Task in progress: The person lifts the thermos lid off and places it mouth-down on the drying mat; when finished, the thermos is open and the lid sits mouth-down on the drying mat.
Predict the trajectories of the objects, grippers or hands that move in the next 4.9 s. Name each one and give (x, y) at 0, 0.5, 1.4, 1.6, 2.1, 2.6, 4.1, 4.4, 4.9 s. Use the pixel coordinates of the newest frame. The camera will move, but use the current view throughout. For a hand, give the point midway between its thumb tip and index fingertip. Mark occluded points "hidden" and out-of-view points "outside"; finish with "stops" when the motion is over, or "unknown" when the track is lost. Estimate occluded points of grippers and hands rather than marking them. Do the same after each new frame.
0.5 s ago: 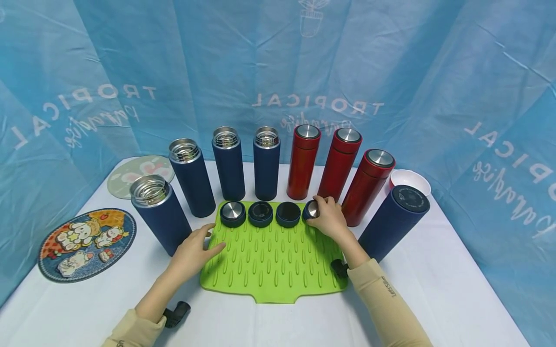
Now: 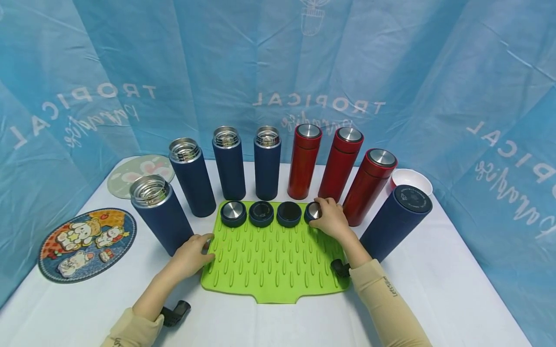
glossy red thermos: (303, 164) (303, 164) (303, 164) (303, 164) (303, 164) (304, 164) (308, 198) (305, 213) (300, 224)
red lid with steel top: (308, 133) (308, 133) (308, 133) (308, 133) (308, 133) (308, 134) (300, 157) (285, 181) (272, 206)
left hand: (210, 244) (217, 249) (214, 249) (214, 250) (214, 250) (215, 249) (217, 248) (217, 247) (234, 226)
right hand: (305, 210) (305, 210) (306, 189) (306, 177) (304, 160) (300, 156) (297, 181) (291, 200) (286, 218)

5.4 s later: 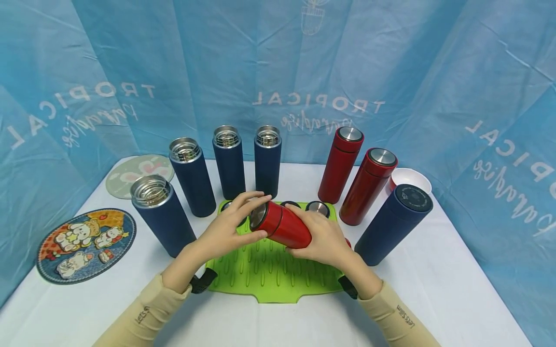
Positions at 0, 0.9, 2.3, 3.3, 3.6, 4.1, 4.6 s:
left hand: (263, 214) (263, 211) (257, 222) (258, 204) (261, 216) (256, 224) (259, 215)

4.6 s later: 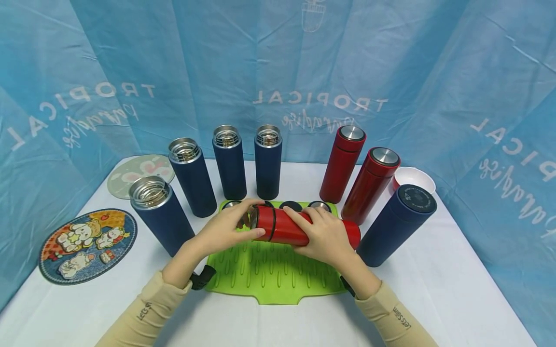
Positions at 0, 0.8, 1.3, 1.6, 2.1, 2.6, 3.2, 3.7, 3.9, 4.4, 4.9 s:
glossy red thermos: (311, 228) (311, 230) (311, 230) (311, 231) (311, 230) (308, 225) (316, 204) (321, 199) (322, 189) (317, 165) (307, 161)
red lid with steel top: (263, 223) (264, 223) (263, 225) (262, 225) (261, 224) (243, 217) (229, 238) (229, 242) stops
left hand: (260, 215) (257, 221) (259, 223) (257, 227) (257, 224) (243, 213) (228, 236) (228, 239) (228, 241) (229, 241) (228, 229)
right hand: (284, 227) (280, 227) (279, 228) (280, 228) (279, 229) (284, 219) (306, 195) (315, 183) (318, 174) (313, 152) (304, 150)

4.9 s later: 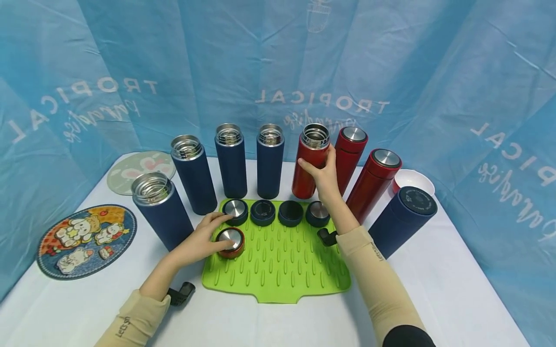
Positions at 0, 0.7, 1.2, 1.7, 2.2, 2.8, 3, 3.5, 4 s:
matte red thermos: (346, 166) (346, 166) (346, 166) (346, 166) (346, 166) (343, 165) (343, 166) (338, 162) (336, 177)
matte red lid with steel top: (353, 137) (353, 137) (353, 137) (353, 137) (353, 137) (353, 138) (353, 138) (348, 130) (338, 132)
right hand: (306, 150) (303, 151) (302, 149) (317, 150) (339, 150) (339, 156) (339, 157) (334, 150) (323, 156)

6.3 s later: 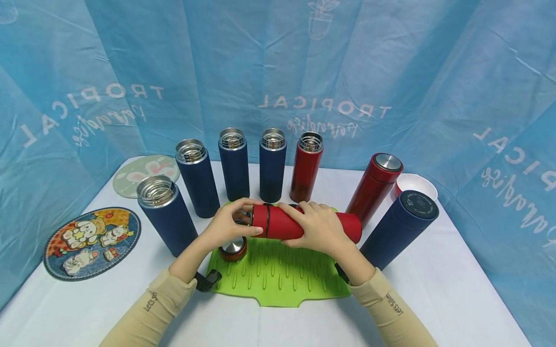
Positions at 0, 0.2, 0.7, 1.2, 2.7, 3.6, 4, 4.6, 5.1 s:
matte red thermos: (312, 225) (311, 224) (311, 224) (312, 221) (313, 221) (312, 220) (314, 206) (327, 181) (336, 169)
matte red lid with steel top: (260, 221) (259, 220) (259, 220) (259, 219) (260, 219) (256, 220) (248, 218) (262, 240) (265, 246)
left hand: (256, 216) (257, 213) (256, 210) (258, 212) (257, 218) (249, 210) (248, 208) (261, 239) (263, 243)
right hand: (275, 222) (275, 222) (276, 221) (276, 221) (278, 219) (277, 220) (290, 202) (317, 171) (329, 160)

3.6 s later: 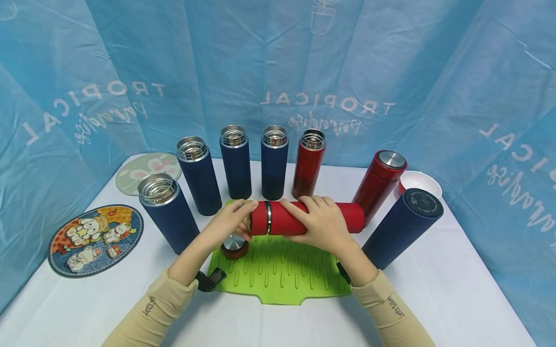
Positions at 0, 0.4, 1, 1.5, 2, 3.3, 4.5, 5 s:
matte red thermos: (314, 218) (316, 205) (330, 179) (338, 167) stops
matte red lid with steel top: (258, 218) (249, 216) (264, 238) (267, 244) stops
left hand: (250, 208) (250, 206) (263, 237) (264, 241) (265, 242) (266, 241) (243, 235) (243, 236)
right hand: (278, 218) (291, 200) (319, 169) (331, 158) (333, 154) (342, 153) (377, 163) (373, 173)

